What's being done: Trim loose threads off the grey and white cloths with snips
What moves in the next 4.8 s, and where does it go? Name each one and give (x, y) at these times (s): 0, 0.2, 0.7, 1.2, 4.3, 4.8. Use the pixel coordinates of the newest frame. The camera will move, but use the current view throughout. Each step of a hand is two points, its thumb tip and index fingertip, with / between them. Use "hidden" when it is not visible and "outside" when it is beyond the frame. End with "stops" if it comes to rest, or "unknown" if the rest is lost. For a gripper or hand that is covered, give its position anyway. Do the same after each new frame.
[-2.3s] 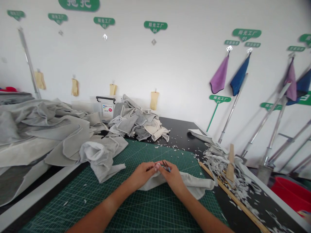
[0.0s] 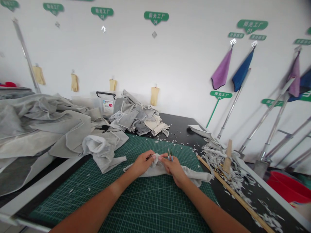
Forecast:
blue-handled thread snips: (170, 155) (170, 156) (169, 156) (169, 156) hidden (160, 162)

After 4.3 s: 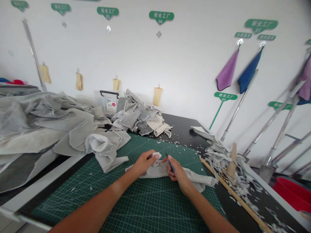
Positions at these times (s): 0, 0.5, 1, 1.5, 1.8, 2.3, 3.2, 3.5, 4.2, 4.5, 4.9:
light grey cloth: (162, 170) (161, 171) (161, 172) (160, 172) (160, 172) (160, 172) (161, 173) (161, 172) (164, 170) (172, 165) (170, 155)
blue-handled thread snips: hidden (162, 164) hidden hidden hidden hidden hidden hidden (174, 157) (187, 149) (221, 133)
small metal blade: (150, 156) (150, 157) (151, 158) (151, 158) (150, 158) (150, 158) (151, 158) (152, 158) (155, 159) (151, 162) (135, 137)
left hand: (158, 156)/(156, 161) (159, 157)/(159, 160) (160, 159)/(160, 162) (160, 159)/(161, 162) (160, 158)/(160, 162) (160, 157)/(159, 162) (160, 158)/(160, 163) (161, 158)/(160, 162) (162, 161)/(161, 161) (156, 164)/(152, 167) (147, 135)/(149, 138)

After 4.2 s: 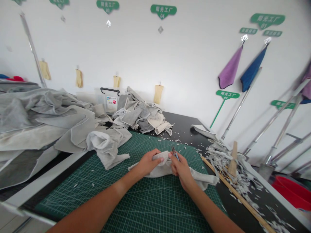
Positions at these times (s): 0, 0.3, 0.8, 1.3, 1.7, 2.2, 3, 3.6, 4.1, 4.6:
light grey cloth: (165, 168) (173, 163) (173, 153) (183, 173) (168, 185) (169, 188) (168, 189) (166, 192) (165, 194) (166, 195)
blue-handled thread snips: (175, 155) (189, 147) (225, 131) (263, 129) (195, 154) (195, 156) (197, 156) (175, 152) (159, 154) (162, 154)
small metal blade: (156, 157) (152, 159) (137, 134) hidden hidden hidden hidden hidden hidden hidden
left hand: (163, 159)/(162, 159) (157, 162)/(154, 165) (150, 133)/(152, 136) (149, 115)/(152, 119) (149, 143)/(147, 149) (149, 146)/(148, 148) (147, 143)/(148, 145) (150, 147)/(151, 147) (153, 150)/(153, 150) (153, 151)/(155, 152)
right hand: (170, 154)/(170, 156) (182, 145)/(182, 149) (215, 129)/(217, 135) (243, 127)/(253, 142) (189, 154)/(194, 160) (191, 155)/(191, 160) (193, 156)/(193, 160) (172, 151)/(170, 151) (155, 153)/(155, 152) (159, 151)/(159, 155)

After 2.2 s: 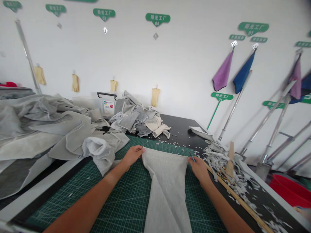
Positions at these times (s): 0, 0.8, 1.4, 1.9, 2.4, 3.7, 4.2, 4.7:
light grey cloth: (167, 193) (166, 194) (165, 197) (164, 199) (165, 200) stops
blue-handled thread snips: (193, 158) (195, 158) (172, 156) (157, 158) (160, 157) stops
left hand: (147, 150)/(145, 152) (145, 147)/(146, 149) (148, 151)/(149, 151) (150, 154)/(151, 154) (151, 155)/(153, 156) (151, 155)/(152, 155) stops
right hand: (189, 158)/(189, 162) (191, 158)/(191, 162) (169, 154)/(168, 154) (153, 157)/(153, 156) (156, 155)/(157, 158) (156, 156)/(156, 160) (155, 156)/(156, 160) (158, 154)/(156, 157)

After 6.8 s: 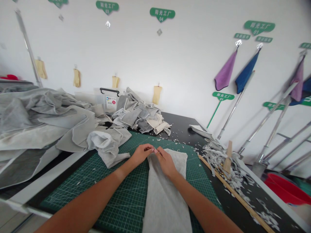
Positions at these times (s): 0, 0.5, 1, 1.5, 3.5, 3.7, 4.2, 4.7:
light grey cloth: (165, 194) (165, 193) (166, 192) (163, 186) (176, 185) (171, 183) stops
blue-handled thread snips: (157, 151) (161, 150) (163, 150) (179, 135) (191, 155) (168, 148) (163, 152) (165, 149)
left hand: (154, 150)/(155, 150) (155, 149)/(155, 149) (155, 152)/(155, 151) (157, 151)/(156, 153) (150, 147)/(147, 150) (155, 147)/(153, 151) (156, 152)/(155, 156) (155, 152)/(155, 154)
right hand: (157, 151)/(158, 157) (158, 150)/(157, 149) (159, 149)/(158, 153) (173, 134)/(173, 137) (185, 154)/(186, 157) (166, 149)/(164, 148) (157, 152)/(155, 150) (159, 151)/(161, 151)

